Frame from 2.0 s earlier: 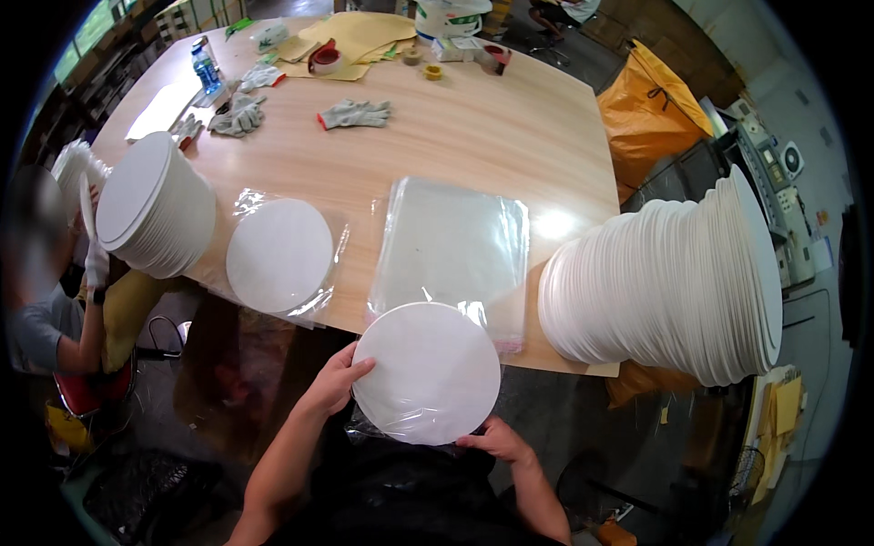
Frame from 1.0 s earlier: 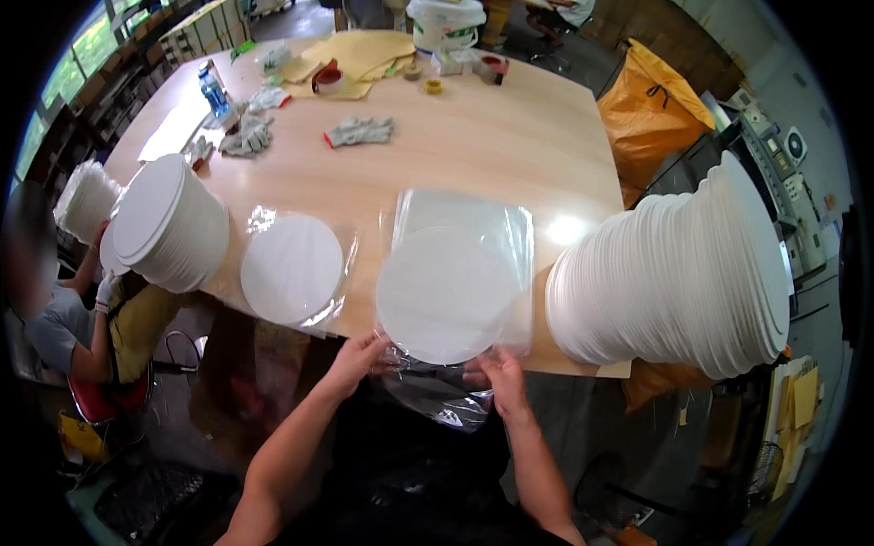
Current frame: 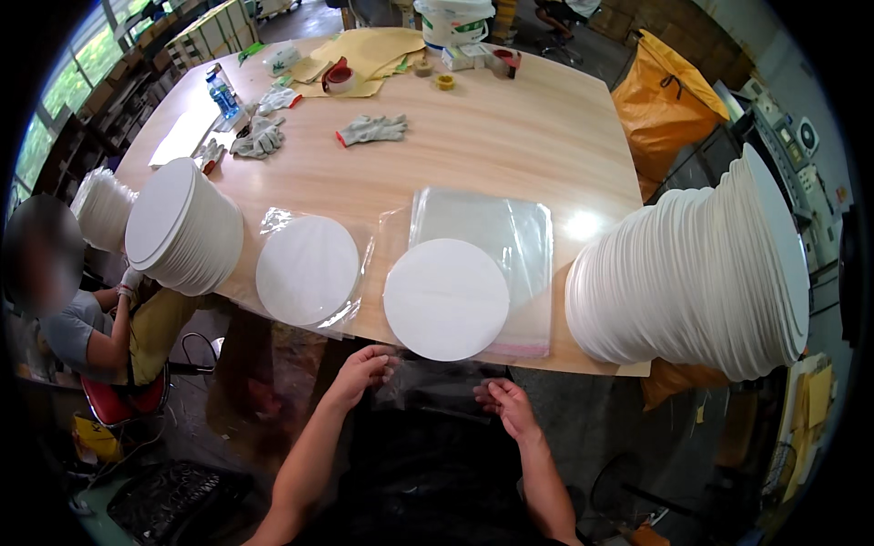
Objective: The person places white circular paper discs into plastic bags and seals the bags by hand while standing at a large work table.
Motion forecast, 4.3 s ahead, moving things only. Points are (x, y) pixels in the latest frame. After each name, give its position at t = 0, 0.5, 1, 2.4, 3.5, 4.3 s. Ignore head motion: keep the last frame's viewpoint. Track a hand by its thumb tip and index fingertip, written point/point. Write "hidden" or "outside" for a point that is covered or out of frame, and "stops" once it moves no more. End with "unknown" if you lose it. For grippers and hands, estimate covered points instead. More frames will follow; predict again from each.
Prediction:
white paper disc: (445, 299) (447, 301) (449, 304) (450, 299) (417, 233) (396, 361)
clear plastic bag: (445, 315) (445, 312) (445, 324) (448, 316) (417, 269) (393, 355)
left hand: (383, 351)/(392, 354) (383, 331)/(381, 341) (370, 368)/(374, 379) (475, 343)/(481, 338) (449, 241)/(451, 257) (221, 355)/(227, 359)
right hand: (492, 385)/(484, 384) (481, 382)/(473, 385) (482, 392)/(470, 396) (488, 387)/(487, 396) (423, 280)/(434, 265) (452, 380)/(445, 359)

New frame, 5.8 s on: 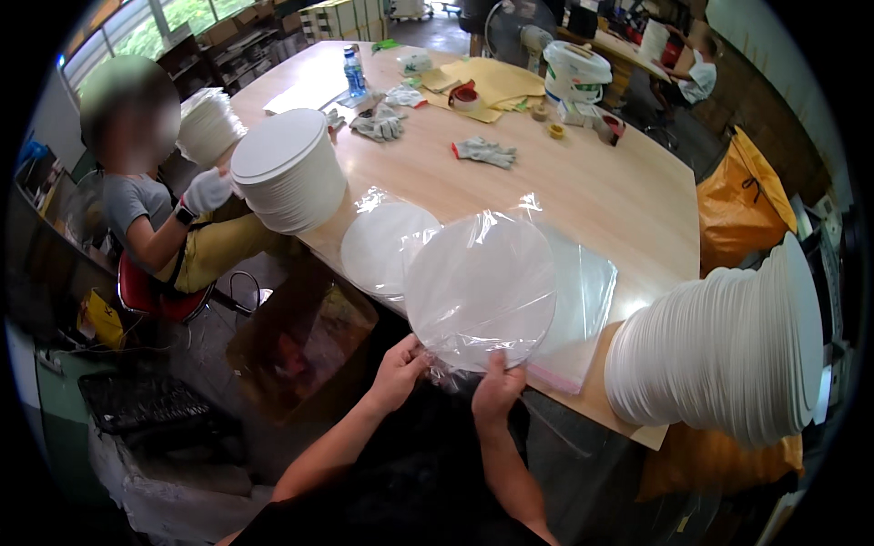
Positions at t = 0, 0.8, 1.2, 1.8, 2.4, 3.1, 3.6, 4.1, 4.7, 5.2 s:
white paper disc: (481, 291) (457, 338) (425, 394) (423, 392) (428, 386) (487, 408) (486, 415) (500, 444) (499, 412) (498, 398)
clear plastic bag: (478, 296) (456, 334) (423, 398) (420, 397) (378, 389) (288, 360) (327, 344) hidden hidden hidden
left hand: (432, 356)/(439, 339) (345, 293)/(374, 292) (380, 359)/(391, 359) (373, 356)/(386, 357) (303, 349)/(318, 359) (274, 351)/(272, 348) (324, 355)/(315, 353) (439, 343)/(444, 330) (496, 333)/(502, 323) (450, 331)/(444, 318)
right hand: (496, 350)/(496, 337) (508, 374)/(501, 364) (491, 406)/(484, 399) (476, 431)/(465, 424) (479, 409)/(473, 401) (527, 442)/(527, 428) (518, 459)/(521, 447) (509, 491)/(510, 477) (530, 450)/(524, 440) (505, 443)/(499, 436)

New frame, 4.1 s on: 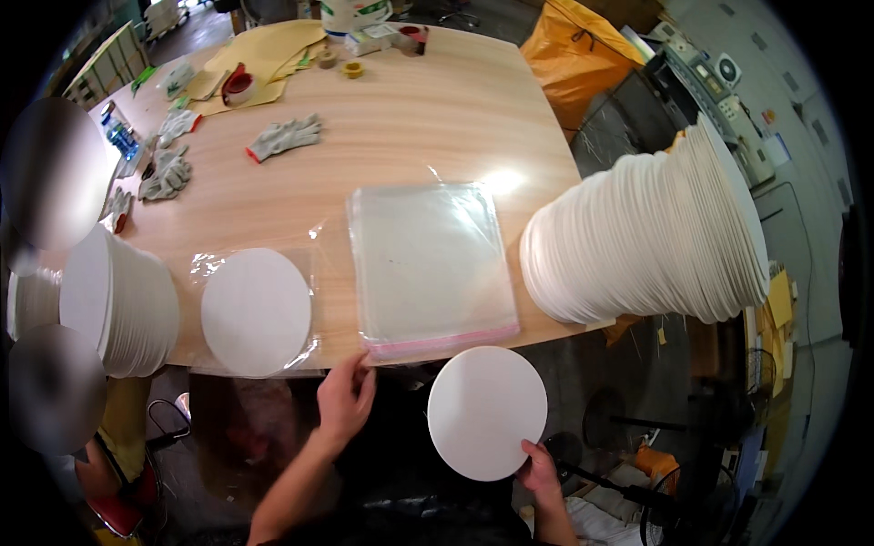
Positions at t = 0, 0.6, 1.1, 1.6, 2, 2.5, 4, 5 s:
white paper disc: (488, 414) (469, 391) (460, 381) (456, 362) (458, 360) (435, 365) (429, 300) (429, 300)
clear plastic bag: (432, 266) (443, 262) (441, 272) (438, 275) (442, 292) (432, 339) (431, 298) (429, 297)
left hand: (371, 376)/(366, 360) (414, 325)/(414, 313) (369, 352)/(354, 343) (374, 382)/(363, 355) (400, 397)/(397, 388) (407, 385)/(418, 377) (473, 387)/(477, 379) (485, 393)/(483, 387)
right hand: (524, 442)/(514, 428) (516, 401)/(504, 394) (490, 409)/(480, 405) (494, 390)/(485, 387) (488, 403)/(476, 400) (461, 411)/(449, 422) (500, 368)/(476, 381) (516, 362)/(486, 383)

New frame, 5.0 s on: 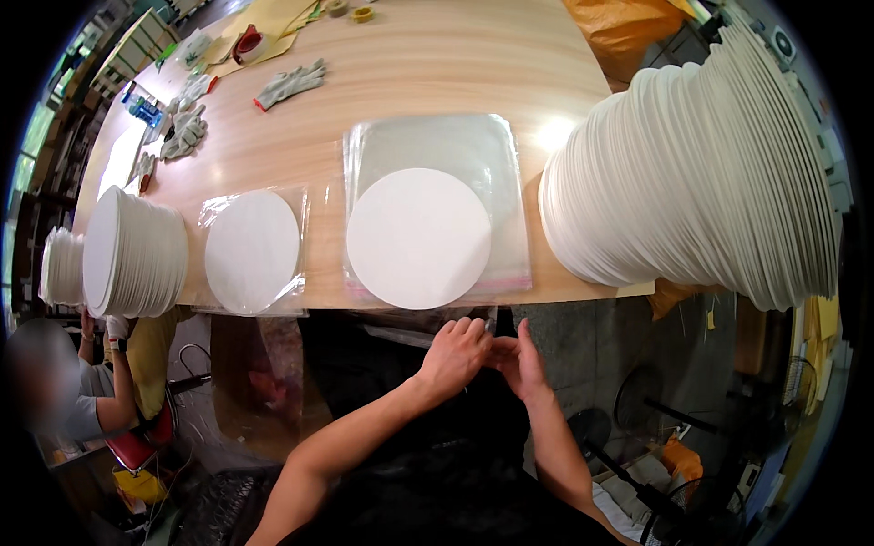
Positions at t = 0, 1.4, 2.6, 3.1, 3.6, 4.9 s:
left hand: (482, 352)/(480, 345) (335, 315)/(357, 297) (337, 307)/(350, 311) (337, 293)/(347, 300) (338, 290)/(344, 300) (407, 336)/(408, 332)
right hand: (525, 321)/(488, 341) (493, 302)/(470, 293) (498, 299)/(500, 300) (504, 278)/(500, 290) (501, 277)/(502, 289) (507, 249)/(511, 251)

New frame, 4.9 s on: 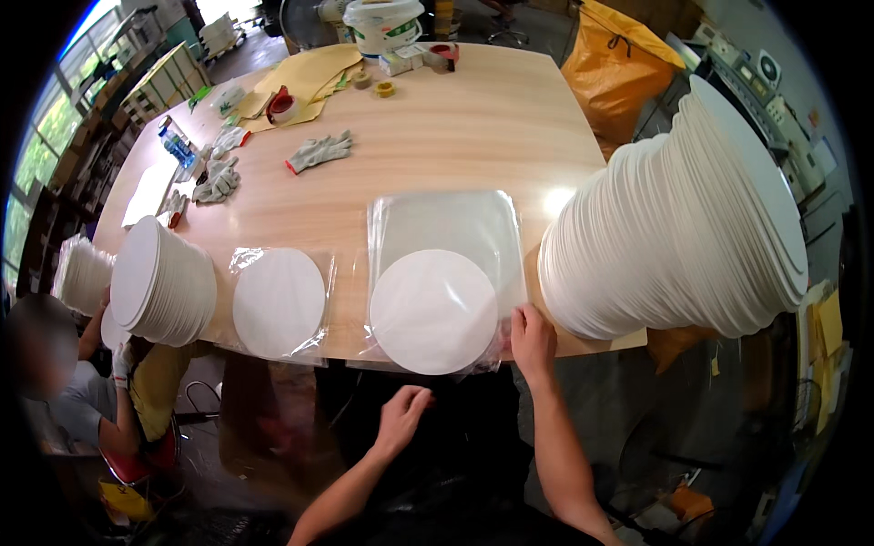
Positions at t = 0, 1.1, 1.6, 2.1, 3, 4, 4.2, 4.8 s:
white paper disc: (434, 311) (281, 297) stops
clear plastic bag: (437, 300) (281, 300) stops
left hand: (420, 387)/(421, 384) (263, 329)/(271, 327) (254, 350)/(260, 354) (288, 411)/(293, 414) (325, 421)/(328, 421) (318, 419)/(320, 416) (311, 416)/(314, 413) (318, 421)/(316, 415)
right hand: (512, 311)/(515, 313) (510, 303)/(529, 282) (505, 306)/(526, 285) stops

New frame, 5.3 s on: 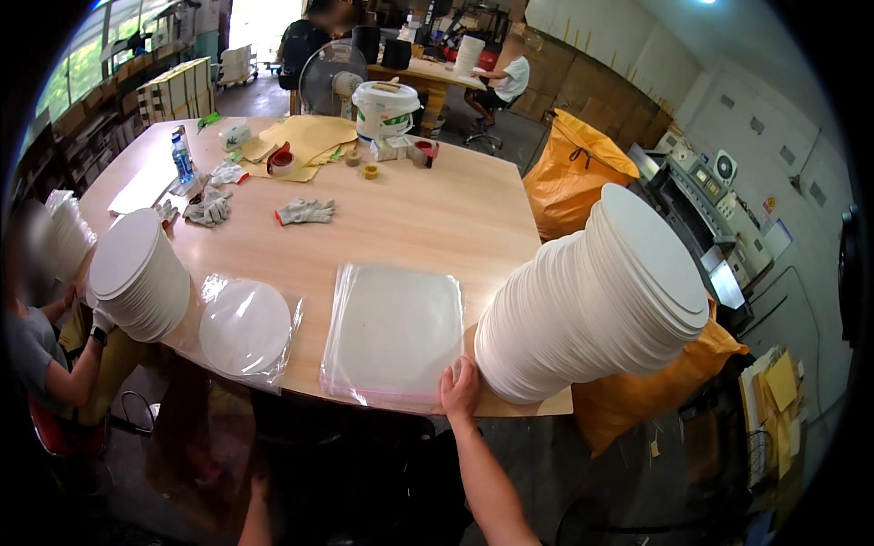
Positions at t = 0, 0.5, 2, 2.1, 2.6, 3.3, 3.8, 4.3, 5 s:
left hand: (270, 471)/(265, 468) (278, 496)/(279, 497) (259, 467)/(263, 468) (260, 461)/(263, 461) (291, 462)/(282, 468) (299, 461)/(294, 463) (358, 464)/(357, 463) (510, 311)/(515, 285) (628, 273)/(643, 250)
right hand: (447, 369)/(459, 358) (445, 369)/(457, 359) (446, 369)/(458, 357) (447, 369)/(460, 357) (450, 365)/(463, 352) (446, 366)/(459, 353) (452, 387)/(459, 378) (660, 348)/(670, 338) (628, 346)/(650, 333)

